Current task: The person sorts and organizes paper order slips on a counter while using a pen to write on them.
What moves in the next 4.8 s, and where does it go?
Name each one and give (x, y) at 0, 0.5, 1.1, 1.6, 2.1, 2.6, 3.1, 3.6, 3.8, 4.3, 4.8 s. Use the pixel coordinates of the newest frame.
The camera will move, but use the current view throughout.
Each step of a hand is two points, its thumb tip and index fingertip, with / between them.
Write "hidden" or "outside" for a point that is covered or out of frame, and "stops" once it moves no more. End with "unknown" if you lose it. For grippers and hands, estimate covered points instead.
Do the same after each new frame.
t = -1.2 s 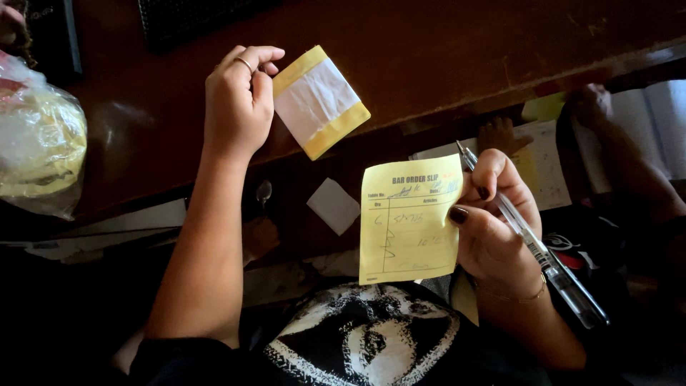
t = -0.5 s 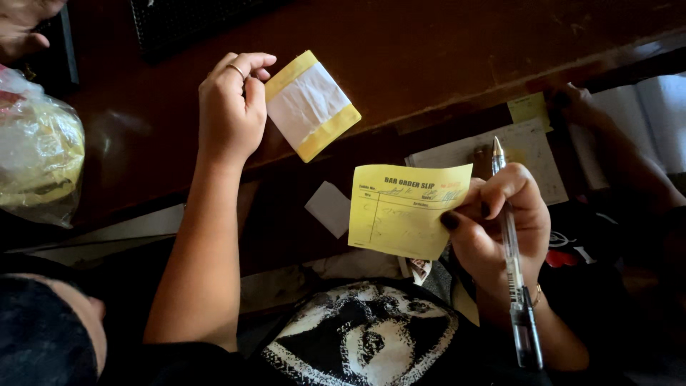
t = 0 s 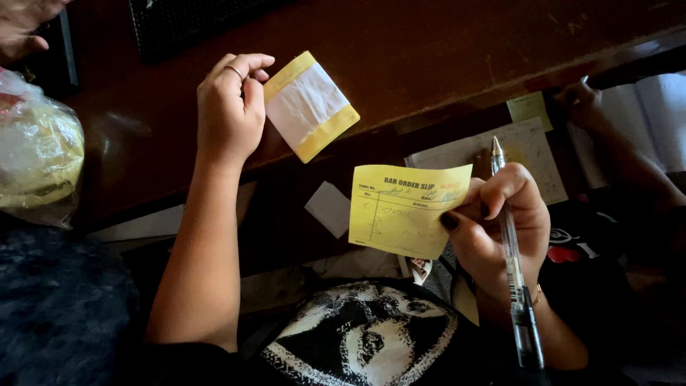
yellow bar order slip: (405, 210) (412, 214) (413, 211) (414, 212) (442, 119) (423, 31) (425, 32) (433, 22) (438, 22) (491, 88) (497, 150)
clear ballpoint pen: (513, 255) (533, 241) (528, 235) (529, 238) (544, 172) (488, 32) (495, 25) (499, 12) (504, 3) (570, 127) (567, 183)
left hand: (249, 76)/(269, 61) (251, 77)/(270, 62) (253, 74)/(272, 60) (255, 76)/(273, 63) (281, 85)/(294, 72) (263, 81)/(276, 71) (272, 86)/(284, 72) (276, 80)/(287, 67) (271, 76)/(283, 63) (275, 78)/(286, 65) (266, 80)/(276, 62)
right hand: (457, 215)/(489, 213) (465, 207)/(492, 198) (463, 204)/(490, 195) (462, 205)/(489, 192) (493, 119)/(509, 115) (463, 29)/(480, 30) (465, 28)/(487, 26) (464, 20)/(493, 13) (474, 8)/outside (540, 89)/(568, 82) (553, 143)/(578, 142)

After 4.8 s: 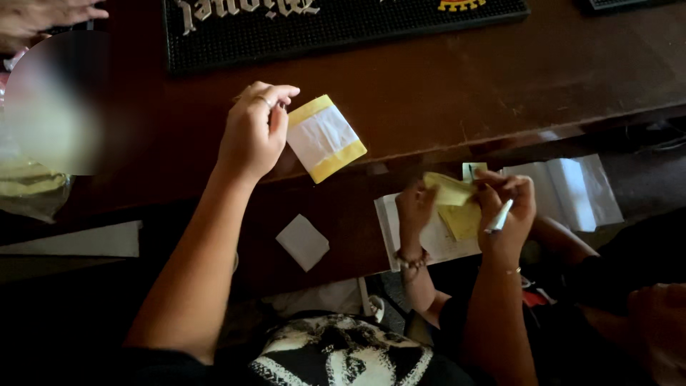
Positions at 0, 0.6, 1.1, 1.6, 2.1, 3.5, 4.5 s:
clear ballpoint pen: (499, 216) (421, 232) (412, 100) (352, 90) (349, 89) (364, 87) (365, 86)
bundle of yellow slips with white paper band: (324, 138) (332, 150) (324, 143) (309, 136) stops
left hand: (284, 109)/(296, 97) (312, 164)/(315, 149) (331, 185)/(324, 158) (320, 180)/(311, 150) (319, 177)/(309, 148) (317, 179)/(309, 152) (324, 182)/(316, 148)
right hand: (488, 187)/(505, 186) (409, 196)/(405, 190) (372, 79)/(368, 87) (303, 117)/(317, 119) (299, 119)/(315, 121) (315, 112)/(330, 117) (320, 114)/(335, 116)

